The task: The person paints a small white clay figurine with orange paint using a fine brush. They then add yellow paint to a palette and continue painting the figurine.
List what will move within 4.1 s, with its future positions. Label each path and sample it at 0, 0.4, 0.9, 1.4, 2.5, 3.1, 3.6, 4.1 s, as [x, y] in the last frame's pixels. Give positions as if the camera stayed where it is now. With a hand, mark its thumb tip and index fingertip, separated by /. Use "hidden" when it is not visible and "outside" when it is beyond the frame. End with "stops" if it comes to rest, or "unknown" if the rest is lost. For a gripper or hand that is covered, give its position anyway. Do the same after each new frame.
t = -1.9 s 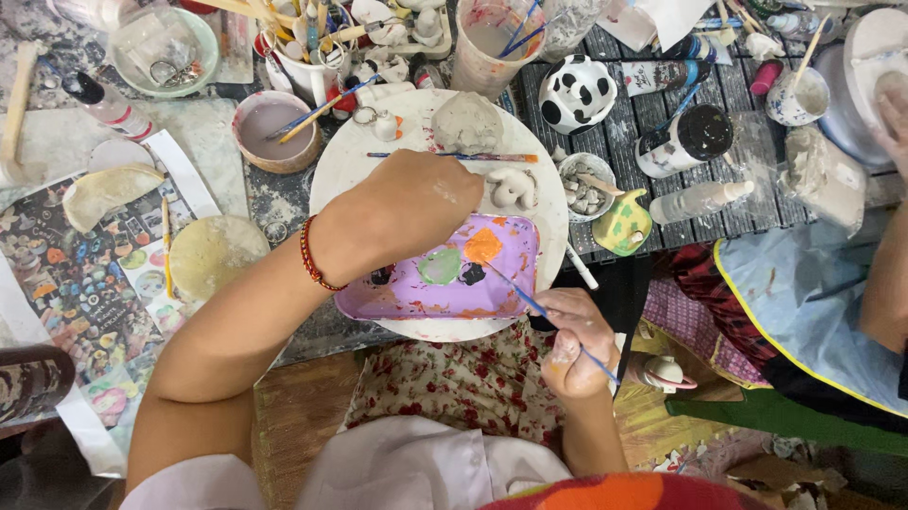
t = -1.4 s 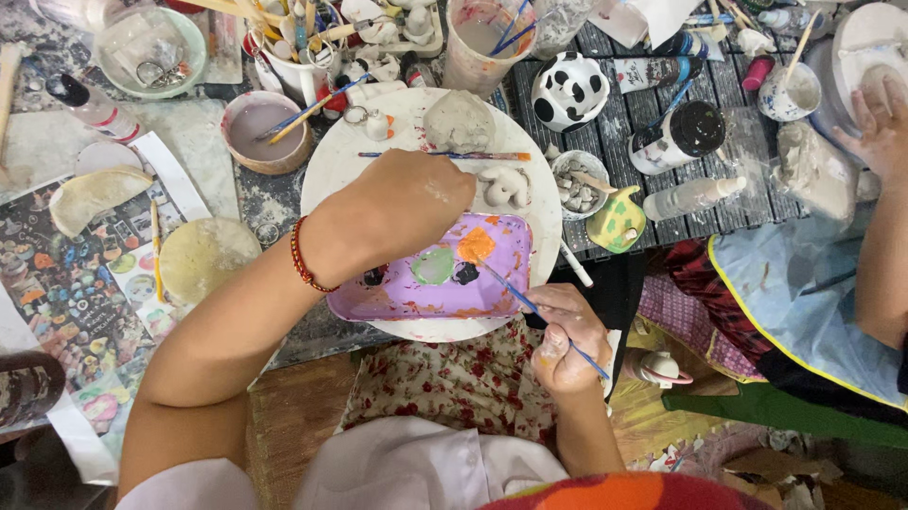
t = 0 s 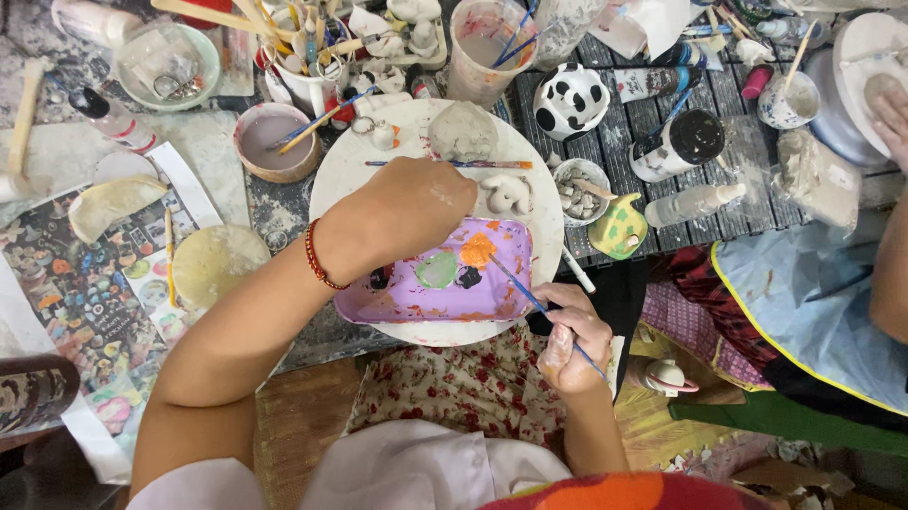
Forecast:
blue fine paintbrush: [543, 310] [624, 294] [546, 37] outside hidden [642, 237] [580, 276] hidden
small yellow paint bottle: hidden outside hidden hidden [662, 1] [637, 193] [567, 225] [620, 220]
black paint bottle cap: hidden outside hidden hidden outside [593, 164] [602, 177] [612, 190]
left hand: [442, 205]/[445, 208] [453, 198]/[446, 194] outside outside [621, 22]/outside [606, 195]/[603, 139] [576, 178]/[541, 181] [612, 226]/[645, 176]
right hand: [553, 320]/[554, 311] [646, 305]/[642, 286] [553, 59]/[559, 38] outside [609, 62]/outside [620, 213]/[648, 169] [556, 238]/[597, 206] [602, 234]/[659, 205]

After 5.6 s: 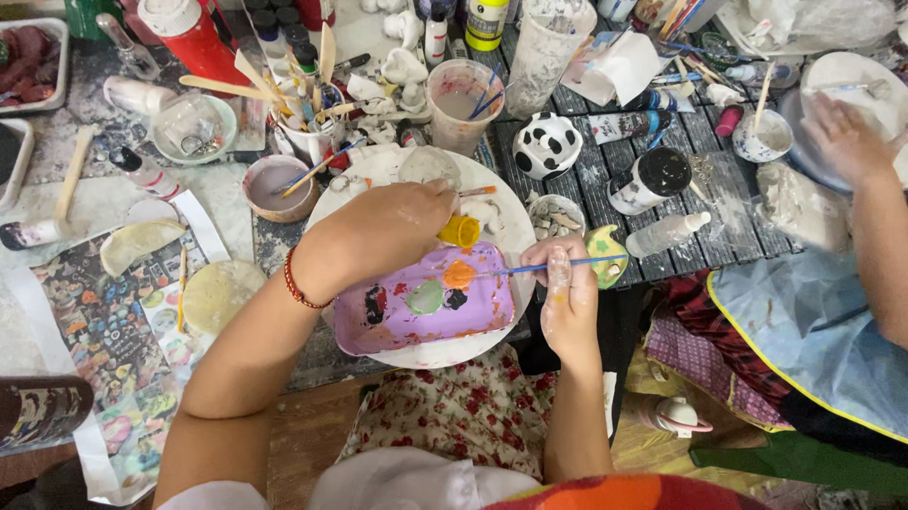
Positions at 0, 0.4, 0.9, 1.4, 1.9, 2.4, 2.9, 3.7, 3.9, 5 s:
blue fine paintbrush: [546, 266] [534, 264] [532, 263] [578, 251] [544, 215] [529, 221] [474, 80] [387, 63] [356, 48] [221, 39]
small yellow paint bottle: [458, 231] [461, 234] [460, 233] [461, 227] [514, 239] [521, 203] [486, 131] [398, 117] [376, 100] [257, 86]
black paint bottle cap: hidden hidden hidden hidden [479, 237] [483, 213] hidden hidden hidden hidden
yellow-tipped wooden stick: [305, 178] [305, 178] [305, 178] [305, 178] [305, 178] [305, 178] [305, 178] hidden hidden [237, 189]
left hand: [423, 225]/[444, 191] [431, 231]/[446, 205] [439, 223]/[445, 209] [437, 238]/[453, 209] [495, 271]/[523, 223] [506, 247]/[530, 183] [474, 175]/[466, 117] [387, 152]/[380, 103] [364, 139]/[355, 86] [245, 126]/[230, 73]
right hand: [560, 252]/[541, 260] [539, 250]/[527, 257] [537, 249]/[527, 259] [587, 244]/[584, 247] [564, 259]/[555, 218] [514, 259]/[566, 198] [585, 240]/[590, 210] [510, 129]/[515, 108] [511, 92]/[511, 66] [314, 159]/[311, 159]

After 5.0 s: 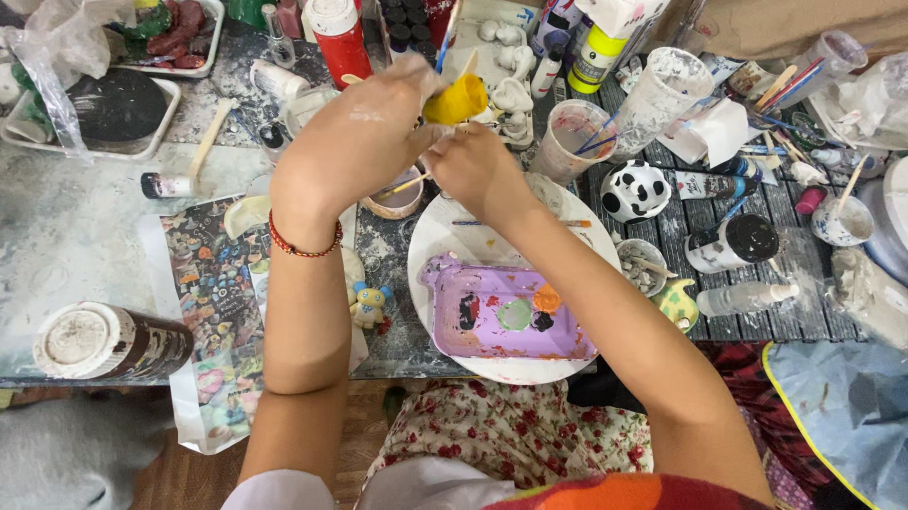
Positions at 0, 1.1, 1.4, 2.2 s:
blue fine paintbrush: [441, 57] [659, 176] [675, 171] [538, 190]
small yellow paint bottle: [455, 101] [663, 207] [679, 196] [574, 100]
black paint bottle cap: hidden [620, 215] [639, 210] [538, 131]
yellow-tipped wooden stick: [404, 184] [759, 295] [774, 269] [644, 208]
left hand: [433, 132]/[438, 86] [644, 239]/[651, 187] [671, 234]/[674, 185] [576, 136]/[578, 106]
right hand: [447, 167]/[444, 166] [743, 341]/[748, 334] [739, 326]/[747, 312] [662, 247]/[676, 233]

